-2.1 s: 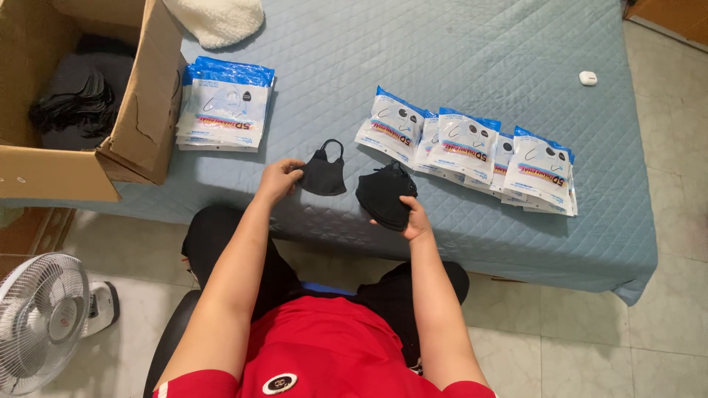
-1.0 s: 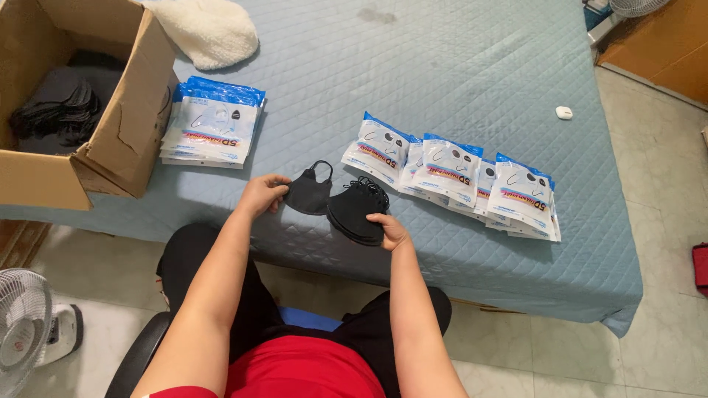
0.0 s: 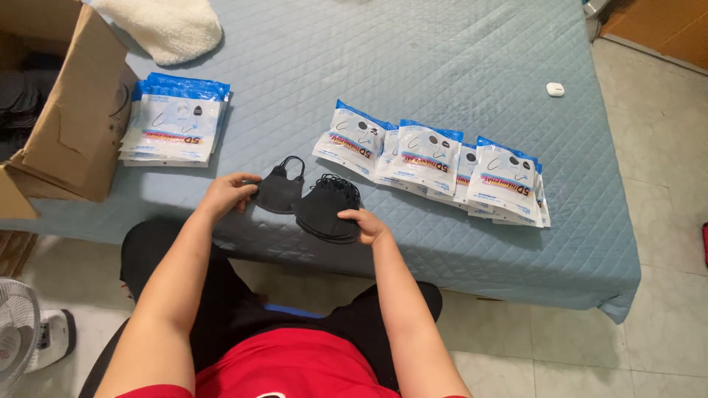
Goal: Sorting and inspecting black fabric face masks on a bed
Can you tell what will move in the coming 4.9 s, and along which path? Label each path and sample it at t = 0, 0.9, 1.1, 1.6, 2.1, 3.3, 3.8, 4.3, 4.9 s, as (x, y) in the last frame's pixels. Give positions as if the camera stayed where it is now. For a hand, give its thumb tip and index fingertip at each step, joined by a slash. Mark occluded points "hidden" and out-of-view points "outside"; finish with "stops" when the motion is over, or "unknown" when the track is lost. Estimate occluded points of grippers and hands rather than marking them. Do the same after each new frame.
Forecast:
stack of black face masks: (327, 209) (335, 205) (339, 205) stops
black face mask: (279, 190) (199, 218) (199, 218) (199, 218) hidden hidden hidden hidden hidden
black face mask: hidden hidden hidden (283, 180) (284, 196) (274, 183) (274, 183) hidden hidden
left hand: (255, 189)/(259, 178) (306, 200)/(301, 187) (307, 203)/(302, 195) (265, 180)/(263, 177) (268, 193)/(269, 184) (298, 200)/(296, 189) (302, 209)/(303, 198) (261, 192)/(260, 180) (258, 192)/(263, 184)
right hand: (337, 216)/(330, 207) (340, 215)/(337, 200) (342, 214)/(341, 200) (348, 213)/(346, 199) (354, 213)/(349, 202) (347, 217)/(344, 202) (345, 214)/(342, 200) (349, 214)/(346, 202) (352, 215)/(349, 201)

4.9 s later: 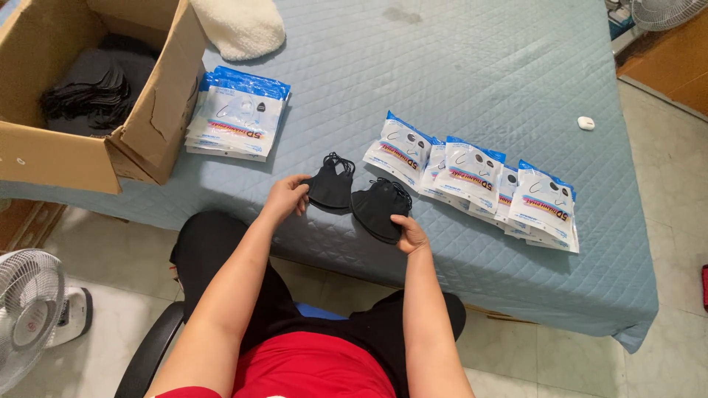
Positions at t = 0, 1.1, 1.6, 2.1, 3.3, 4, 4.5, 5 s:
left hand: (306, 186)/(310, 179) (306, 188)/(310, 180) (308, 187)/(308, 176) (356, 196)/(350, 182) (310, 186)/(309, 180) stops

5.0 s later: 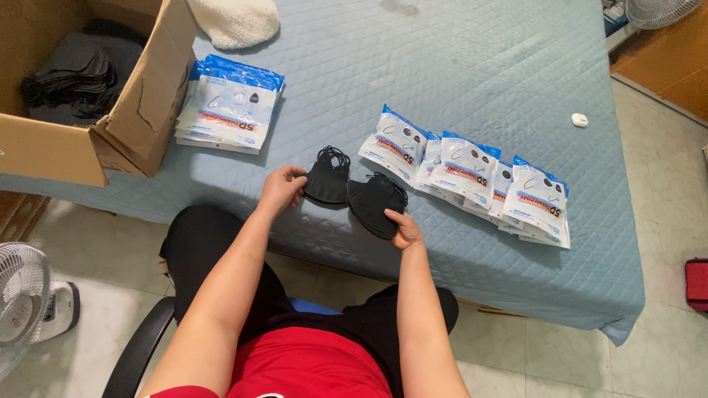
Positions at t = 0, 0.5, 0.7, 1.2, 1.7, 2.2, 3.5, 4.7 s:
black face mask: hidden hidden hidden hidden hidden (348, 176) (325, 180) hidden
left hand: (305, 180)/(304, 174) (304, 180)/(303, 174) (304, 180)/(303, 174) (303, 172)/(299, 165) (351, 194)/(346, 178) (328, 169)/(327, 161) (300, 176)/(300, 166) (335, 176)/(336, 168)

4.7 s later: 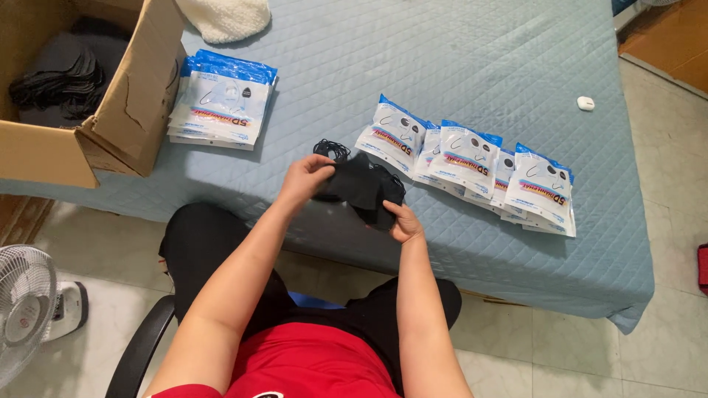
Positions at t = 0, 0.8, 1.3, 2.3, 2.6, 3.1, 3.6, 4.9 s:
black face mask: (354, 180) (322, 172) (322, 174) (318, 167) (318, 167) (318, 167) hidden hidden
black face mask: hidden hidden hidden hidden hidden (366, 191) (334, 155) (323, 173)
left hand: (333, 170)/(334, 163) (299, 170)/(296, 164) (299, 169)/(298, 164) (322, 169)/(325, 162) (356, 182)/(348, 166) (346, 184)/(347, 178) (309, 159)/(307, 153) (297, 172)/(296, 166)

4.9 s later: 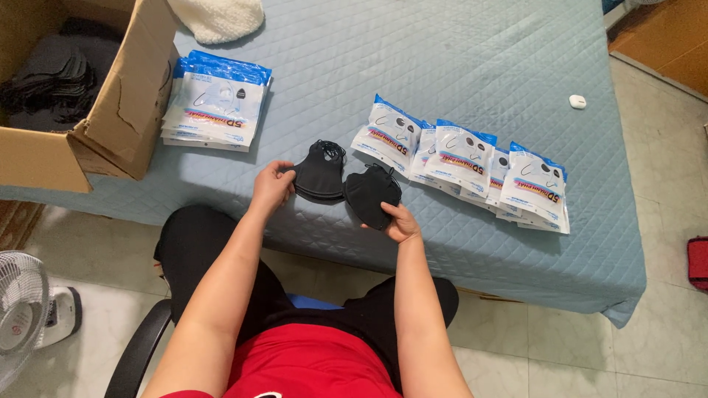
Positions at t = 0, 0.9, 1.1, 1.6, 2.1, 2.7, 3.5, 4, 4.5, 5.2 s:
black face mask: hidden hidden hidden (367, 191) (322, 160) (324, 172) stops
left hand: (293, 173)/(292, 167) (349, 191)/(346, 173) (350, 194)/(347, 176) (340, 182)/(342, 179) (297, 162)/(298, 156) (297, 171)/(298, 164) (297, 171)/(298, 170) (297, 177)/(288, 156) (324, 205)/(307, 156) (322, 203)/(314, 167)

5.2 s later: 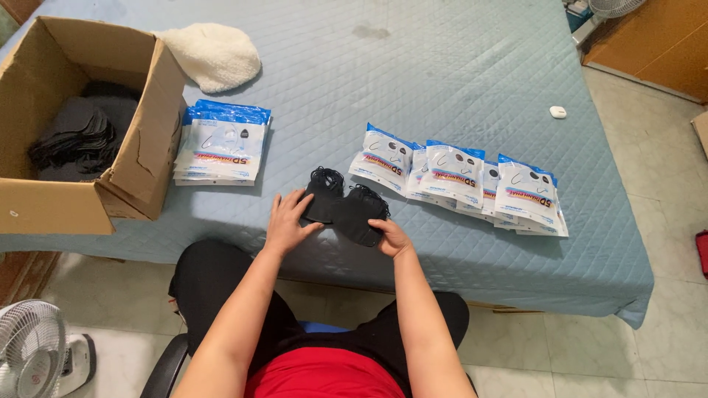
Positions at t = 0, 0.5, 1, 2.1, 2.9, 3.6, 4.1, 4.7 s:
stack of black face masks: (360, 216) (373, 220) stops
left hand: (322, 226)/(312, 193) (322, 219)/(307, 187) (355, 215)/(347, 202) (295, 198)/(296, 193) (325, 222)/(320, 193) (325, 224)/(321, 200) (325, 224)/(322, 199) (356, 216)/(348, 194)
right hand: (366, 222)/(362, 209) (380, 230)/(374, 212) (376, 231)/(372, 213) (385, 228)/(379, 215) stops

